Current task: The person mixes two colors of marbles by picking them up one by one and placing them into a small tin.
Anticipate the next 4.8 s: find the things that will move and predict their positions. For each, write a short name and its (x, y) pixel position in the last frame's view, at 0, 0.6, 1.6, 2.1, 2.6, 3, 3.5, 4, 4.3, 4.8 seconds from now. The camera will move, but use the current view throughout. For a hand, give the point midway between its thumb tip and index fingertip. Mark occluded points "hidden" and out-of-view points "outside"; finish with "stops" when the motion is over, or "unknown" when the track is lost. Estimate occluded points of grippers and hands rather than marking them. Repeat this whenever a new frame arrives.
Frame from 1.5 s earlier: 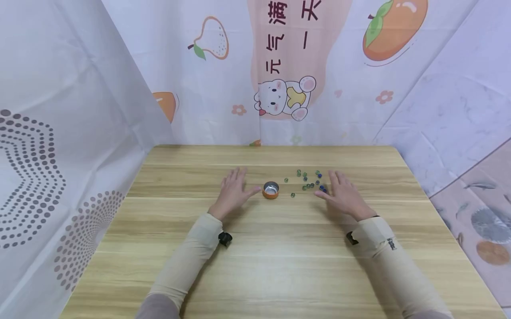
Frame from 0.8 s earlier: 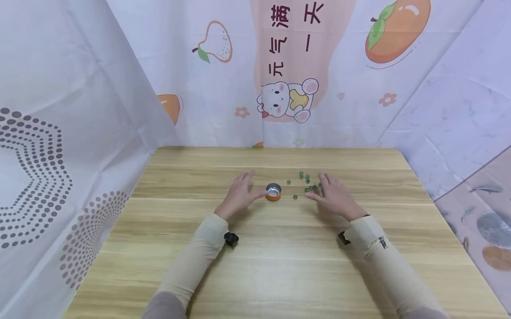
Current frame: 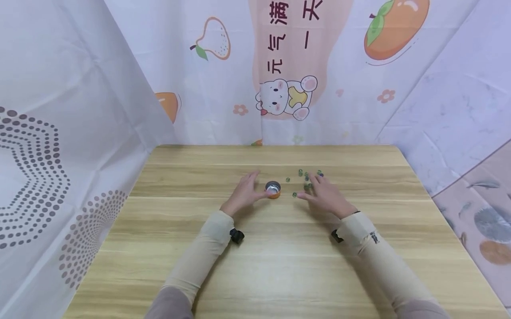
green glass marble: (295, 194) (295, 194) (295, 195) (295, 195) (295, 195) (295, 195) (291, 192) (287, 190) (285, 189) (282, 189)
left hand: (264, 182) (269, 186) (272, 189) stops
right hand: (303, 184) (300, 191) (294, 196) (293, 199) (293, 199) (293, 199) (289, 196) (285, 193) (282, 192) (280, 192)

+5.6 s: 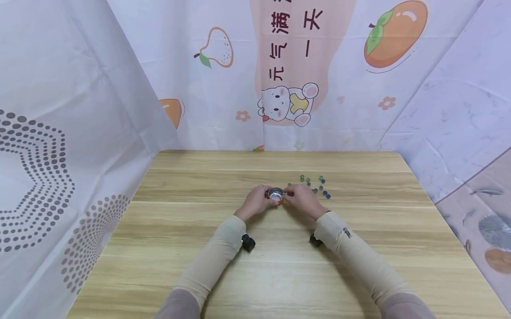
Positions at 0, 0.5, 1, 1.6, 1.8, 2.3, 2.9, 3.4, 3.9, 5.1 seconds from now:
right hand: (281, 197) (281, 197) (281, 197) (282, 197) (282, 197) (290, 189) (303, 183) (306, 190) (304, 194) (301, 193)

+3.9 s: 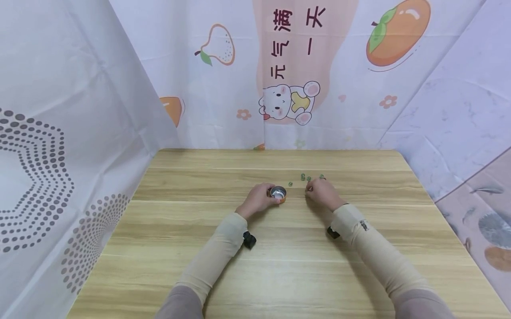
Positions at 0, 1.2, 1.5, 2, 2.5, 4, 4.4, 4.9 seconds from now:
green glass marble: (308, 190) (304, 189) (302, 188) (298, 187) (290, 187) (285, 190) hidden hidden
right hand: (305, 193) (302, 192) (300, 191) (297, 190) (289, 190) (282, 194) (283, 193) (293, 181)

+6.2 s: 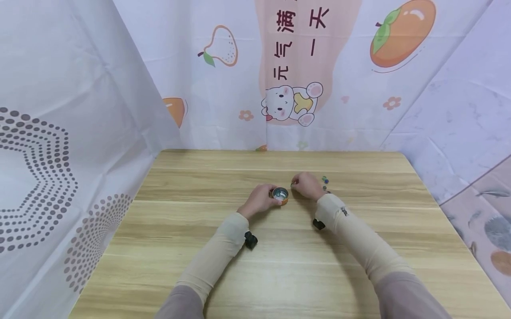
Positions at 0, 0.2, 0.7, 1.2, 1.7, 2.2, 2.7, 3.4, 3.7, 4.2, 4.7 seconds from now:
right hand: (291, 186) (291, 187) (292, 187) (291, 185) (290, 187) (288, 191) (285, 194) (285, 195) (289, 193) (295, 190) (305, 186)

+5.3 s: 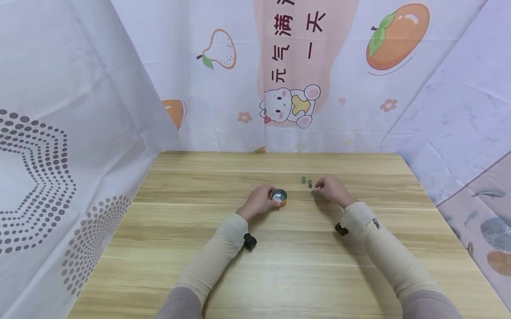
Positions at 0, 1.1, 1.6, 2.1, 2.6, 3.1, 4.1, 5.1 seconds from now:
blue glass marble: hidden (318, 192) (316, 190) (313, 189) (308, 189) (300, 188) (286, 191) hidden
right hand: (316, 190) (318, 194) (317, 193) (313, 191) (307, 191) (300, 189) (286, 194) (285, 197)

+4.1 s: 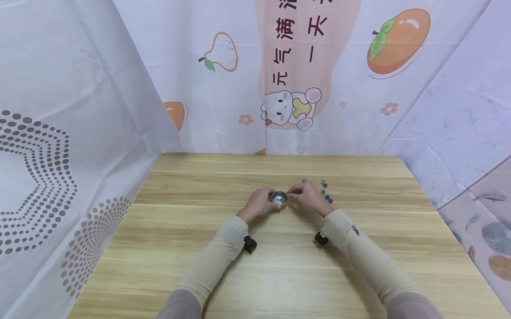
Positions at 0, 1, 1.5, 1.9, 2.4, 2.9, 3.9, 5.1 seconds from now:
blue glass marble: (331, 200) (331, 200) (331, 200) hidden hidden hidden (331, 199) (318, 191)
right hand: (287, 196) (285, 199) (287, 199) (293, 196) (307, 187) (320, 192) (330, 203) (317, 193)

